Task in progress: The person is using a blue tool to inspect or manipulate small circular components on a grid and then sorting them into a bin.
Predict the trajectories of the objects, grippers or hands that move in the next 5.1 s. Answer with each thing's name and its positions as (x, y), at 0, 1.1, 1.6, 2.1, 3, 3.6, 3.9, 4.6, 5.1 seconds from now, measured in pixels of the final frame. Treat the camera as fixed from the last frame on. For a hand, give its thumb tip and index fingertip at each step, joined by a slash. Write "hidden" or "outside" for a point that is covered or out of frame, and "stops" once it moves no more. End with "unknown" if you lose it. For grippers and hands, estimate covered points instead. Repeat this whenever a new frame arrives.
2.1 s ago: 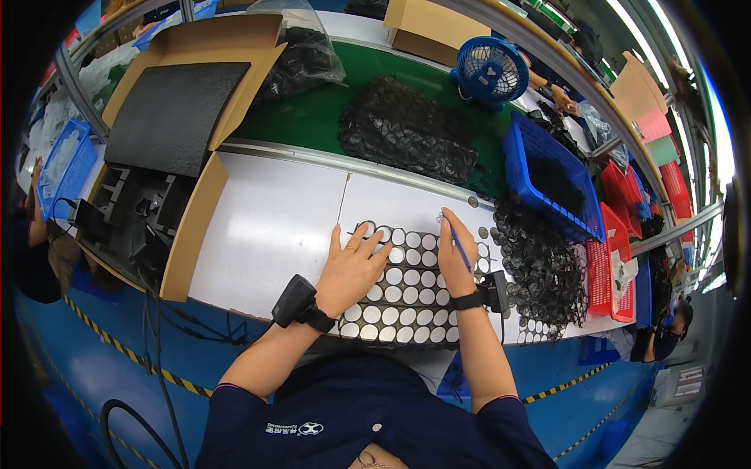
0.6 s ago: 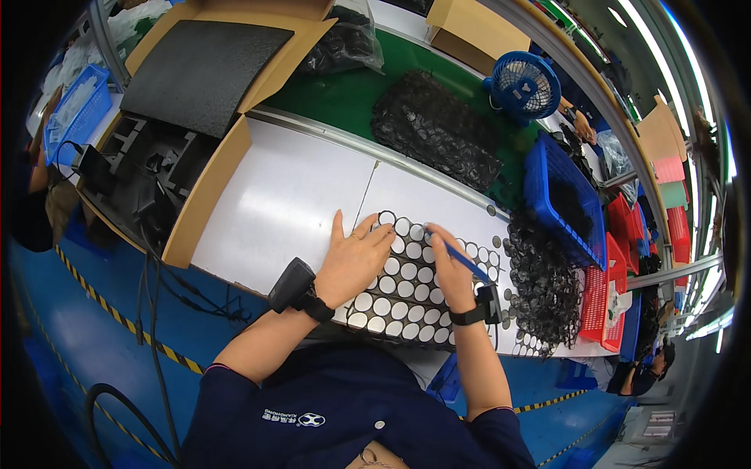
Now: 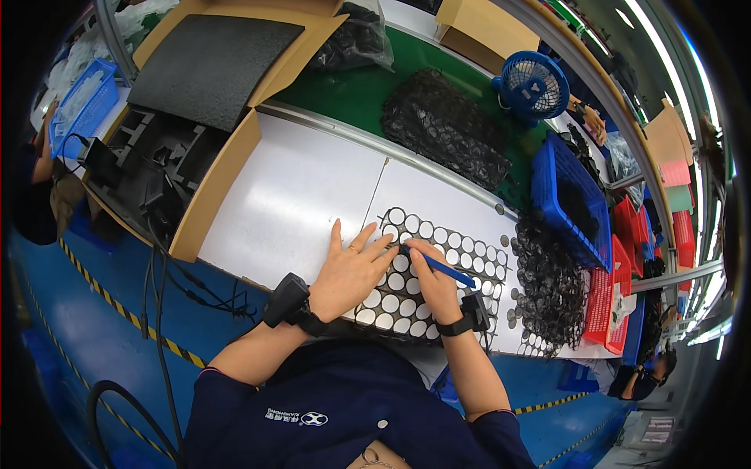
blue tweezers: (439, 266) (446, 287) (438, 292) (436, 297) (431, 308) (397, 330) (417, 315) (394, 306) (408, 308)
left hand: (382, 268)/(390, 249) (379, 272)/(388, 253) (375, 291)/(386, 270) (375, 291)/(386, 270) (370, 303)/(381, 288) (366, 304)/(376, 289) (363, 302)/(375, 288) (340, 295)/(357, 276) (338, 305)/(354, 280)
right hand: (413, 253)/(408, 243) (423, 267)/(418, 255) (407, 277)/(402, 266) unknown

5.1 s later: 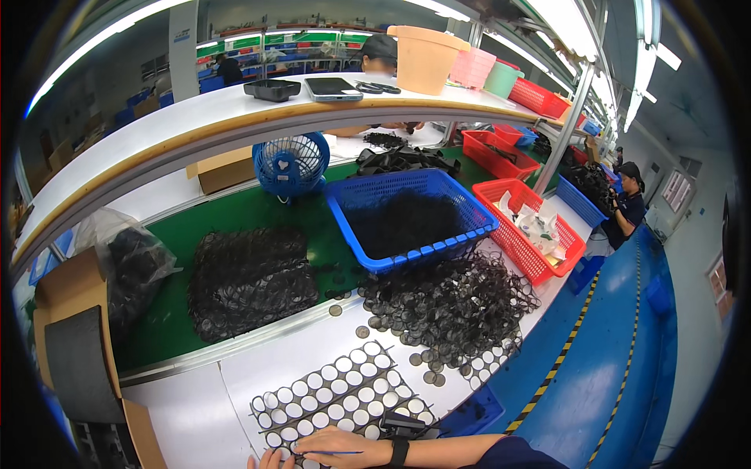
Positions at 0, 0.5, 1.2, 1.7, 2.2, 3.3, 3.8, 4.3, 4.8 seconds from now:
blue tweezers: (332, 453) (332, 452) (341, 430) (412, 235) (405, 230) (393, 218) (396, 219) (395, 211) (379, 230)
left hand: outside/(287, 455) outside/(282, 455) (289, 468)/(285, 455) (292, 468)/(288, 454) (290, 468)/(286, 453) outside/(285, 457) (287, 467)/(283, 454) stops
right hand: (307, 459)/(297, 450) (308, 458)/(298, 452) (311, 444)/(300, 439) (391, 234)/(390, 228) (386, 229)/(386, 224) (371, 221)/(376, 222) (377, 221)/(377, 218) (373, 214)/(376, 223) (362, 234)/(361, 233)

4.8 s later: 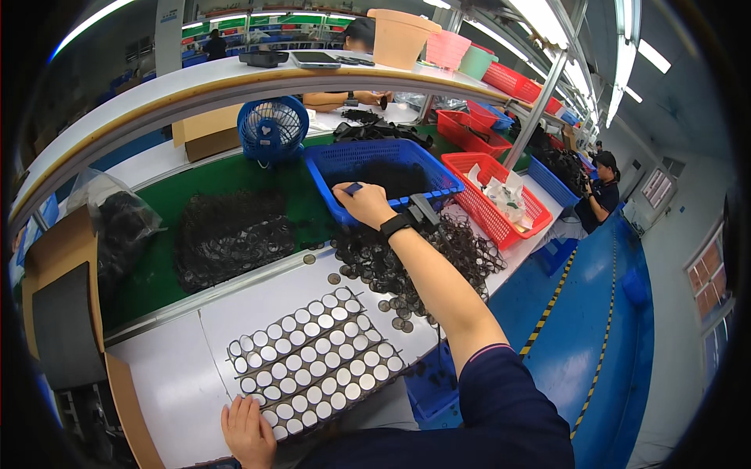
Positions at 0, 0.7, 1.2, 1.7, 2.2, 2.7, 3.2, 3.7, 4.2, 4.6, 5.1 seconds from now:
blue tweezers: (352, 189) (374, 279) (322, 395) (320, 395) (331, 362) (310, 403) (311, 405) (315, 361) (302, 382) (299, 388) (291, 352)
left hand: (263, 416)/(257, 401) (263, 413)/(259, 400) (280, 418)/(275, 402) (284, 417)/(277, 403) (279, 418)/(276, 410) (272, 425)/(265, 413) (272, 424)/(267, 412) (271, 422)/(264, 411) (268, 413)/(258, 395) (268, 413)/(258, 395) (264, 403)/(253, 386)
right hand: (336, 192)/(336, 192) (336, 288)/(330, 279) (293, 401)/(285, 394) (293, 403)/(284, 393) (300, 361)/(292, 352) (282, 409)/(272, 400) (282, 411)/(272, 402) (281, 362)/(272, 350) (272, 391)/(264, 384) (272, 394)/(262, 386) (265, 357)/(259, 351)

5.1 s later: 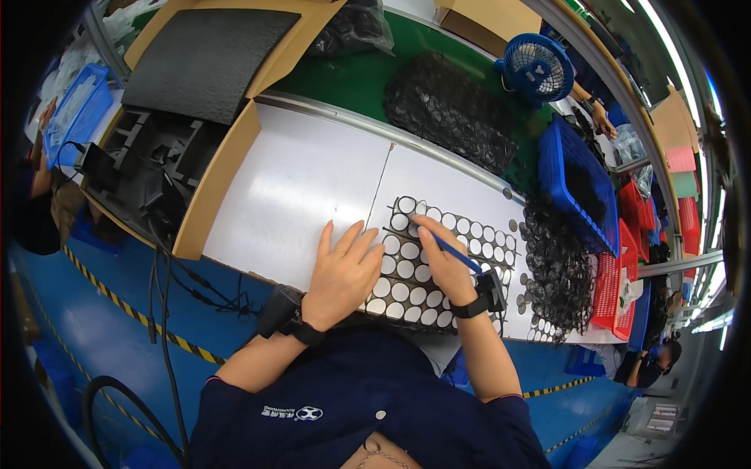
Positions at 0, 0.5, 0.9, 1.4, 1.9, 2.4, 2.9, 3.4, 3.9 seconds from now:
blue tweezers: (447, 247) (435, 250) (435, 249) (449, 231) (437, 230) (434, 231) (512, 205) (584, 190) (592, 189)
right hand: (422, 231)/(416, 221) (407, 237)/(402, 227) (415, 222)/(414, 206) (424, 215)/(418, 204) (408, 221)/(401, 210) (404, 222)/(399, 212) (491, 185)/(480, 178) (584, 176)/(580, 172) (579, 171)/(574, 169)

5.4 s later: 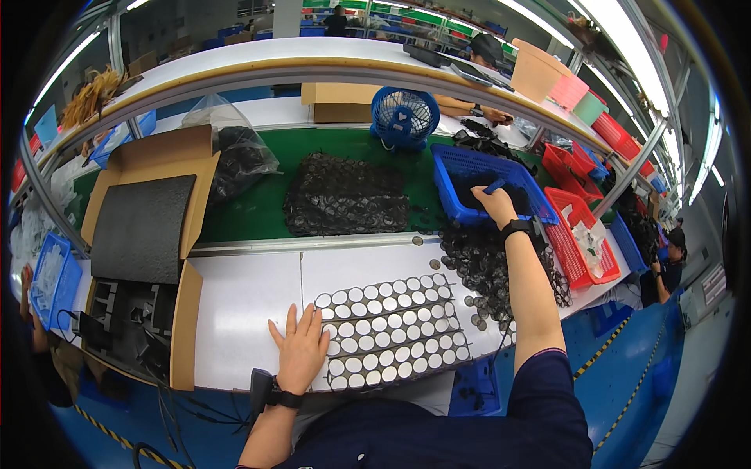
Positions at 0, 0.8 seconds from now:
blue tweezers: (492, 186) (480, 202)

